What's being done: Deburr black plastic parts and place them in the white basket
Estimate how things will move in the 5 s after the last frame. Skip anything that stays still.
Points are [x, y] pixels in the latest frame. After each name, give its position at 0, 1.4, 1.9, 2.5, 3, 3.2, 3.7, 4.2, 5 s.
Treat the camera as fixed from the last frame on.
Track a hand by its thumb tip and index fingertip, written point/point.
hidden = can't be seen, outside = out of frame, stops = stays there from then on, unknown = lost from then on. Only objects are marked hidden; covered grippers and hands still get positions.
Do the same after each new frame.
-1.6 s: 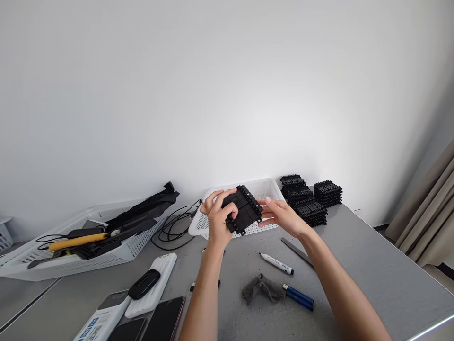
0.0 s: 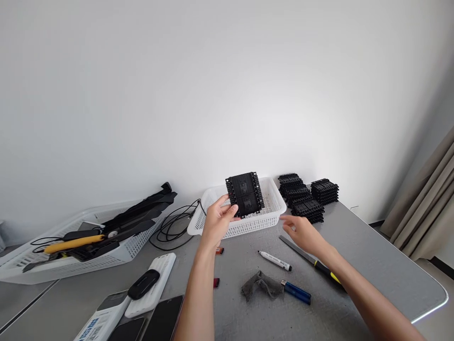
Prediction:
black plastic plate: [245, 194] [245, 195] [244, 195] [247, 195] [248, 196] [248, 195] [249, 197] [250, 198] [258, 203]
white marker pen: [275, 260] [274, 259] [290, 214] [267, 197] [266, 198] [266, 197] [274, 210] [272, 213] [277, 201]
left hand: [242, 204]/[234, 192] [240, 206]/[235, 193] [240, 205]/[235, 193] [246, 207]/[240, 194] [247, 208]/[242, 194] [246, 209]/[241, 195] [248, 209]/[242, 196] [248, 211]/[243, 195] [255, 211]/[250, 199]
right hand: [285, 226]/[279, 219] [281, 263]/[274, 255] [290, 215]/[287, 208] [256, 202]/[259, 210] [255, 204]/[260, 213] [255, 204]/[261, 214] [262, 207]/[264, 207] [262, 210]/[263, 212] [265, 197]/[264, 195]

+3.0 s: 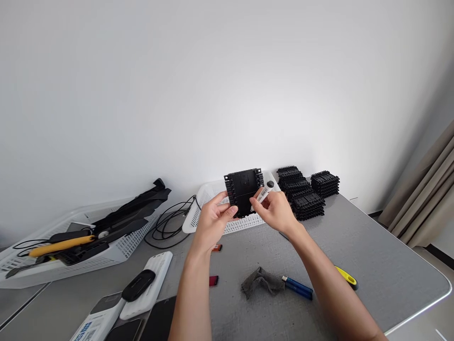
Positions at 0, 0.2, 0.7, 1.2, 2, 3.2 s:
black plastic plate: [244, 191] [244, 191] [245, 193] [246, 194] [255, 199] [257, 200]
white marker pen: [263, 194] [264, 193] [273, 207] [271, 210] [275, 197] [293, 254]
left hand: [243, 206]/[238, 189] [243, 206]/[237, 190] [245, 206]/[238, 192] [245, 208]/[239, 191] [252, 208]/[247, 194] [249, 210]/[243, 200]
right hand: [252, 200]/[258, 209] [252, 200]/[258, 210] [260, 204]/[262, 203] [260, 207]/[261, 209] [263, 193]/[262, 190] [301, 266]/[280, 256]

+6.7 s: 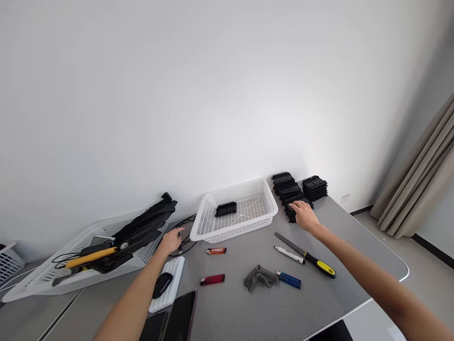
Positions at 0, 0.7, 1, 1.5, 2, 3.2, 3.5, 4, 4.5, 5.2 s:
black plastic plate: [299, 206] [280, 222] [269, 239] [245, 219] [249, 206] [247, 206] [251, 209] [256, 212] [255, 211] [245, 210]
blue lighter: [289, 279] [289, 279] [289, 279] [287, 278] [280, 225] [249, 221] [244, 235] [248, 233] [249, 230] [262, 218]
left hand: [178, 236]/[185, 230] [247, 249]/[249, 237] [257, 253]/[255, 241] [231, 231]/[229, 222] [235, 216]/[232, 208] [238, 218]/[236, 210] [241, 219]/[241, 213] [243, 221]/[245, 216] [243, 222]/[244, 213] [233, 220]/[230, 211]
right hand: [298, 213]/[289, 205] [282, 240]/[271, 236] [271, 260]/[258, 255] [288, 279]/[283, 278] [275, 227]/[275, 227] [244, 218]/[246, 228] [241, 223]/[243, 235] [246, 223]/[249, 232] [248, 220]/[250, 229] [263, 207]/[265, 215]

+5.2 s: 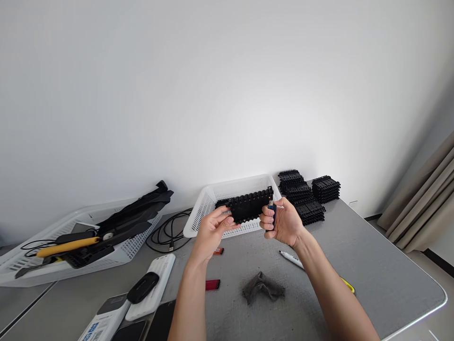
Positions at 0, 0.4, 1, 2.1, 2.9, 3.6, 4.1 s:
black plastic plate: [251, 206] [254, 207] [263, 206] [255, 211] [261, 208] stops
blue lighter: [272, 217] [266, 220] [252, 231] [280, 202] [263, 224] [265, 222] [262, 224]
left hand: [236, 216]/[232, 206] [239, 216]/[235, 207] [247, 216]/[248, 211] [248, 213]/[245, 205] [253, 218]/[252, 209] stops
right hand: [274, 204]/[275, 213] [268, 207]/[269, 217] [251, 213]/[251, 231] [269, 202]/[275, 204] [259, 213]/[262, 223] [264, 209]/[263, 218] [261, 210]/[260, 220]

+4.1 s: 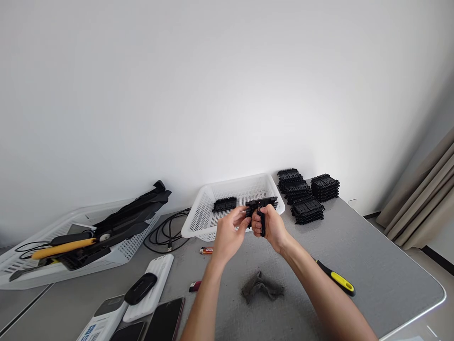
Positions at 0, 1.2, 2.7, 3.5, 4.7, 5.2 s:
black plastic plate: [261, 207] [254, 201] [264, 206] [257, 206] [266, 206] [246, 197]
blue lighter: [262, 224] [285, 198] [256, 233] [266, 222] [259, 228] [278, 202]
left hand: [252, 217]/[252, 208] [242, 211]/[240, 211] [246, 217]/[246, 213] [242, 216]/[240, 210] [248, 216]/[249, 211] [238, 209]/[232, 207]
right hand: [260, 209]/[260, 219] [272, 200]/[280, 202] [253, 219]/[256, 230] [267, 208]/[268, 219] [257, 214]/[259, 226] [261, 202]/[274, 209]

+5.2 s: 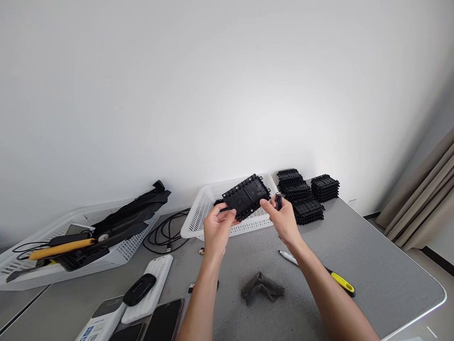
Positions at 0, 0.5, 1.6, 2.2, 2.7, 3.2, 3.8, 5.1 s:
black plastic plate: [246, 197] [254, 204] [257, 207] [259, 208] [258, 208] [242, 204] [240, 207] [256, 198]
blue lighter: [278, 202] hidden [262, 224] [265, 224] [265, 223] [272, 215] [278, 204] [257, 232]
left hand: [238, 209]/[232, 207] [244, 208]/[243, 201] [252, 216]/[249, 218] [253, 217]/[253, 209] [252, 215]/[253, 210] [238, 208]/[234, 203] [227, 207]/[225, 200] [244, 213]/[240, 202]

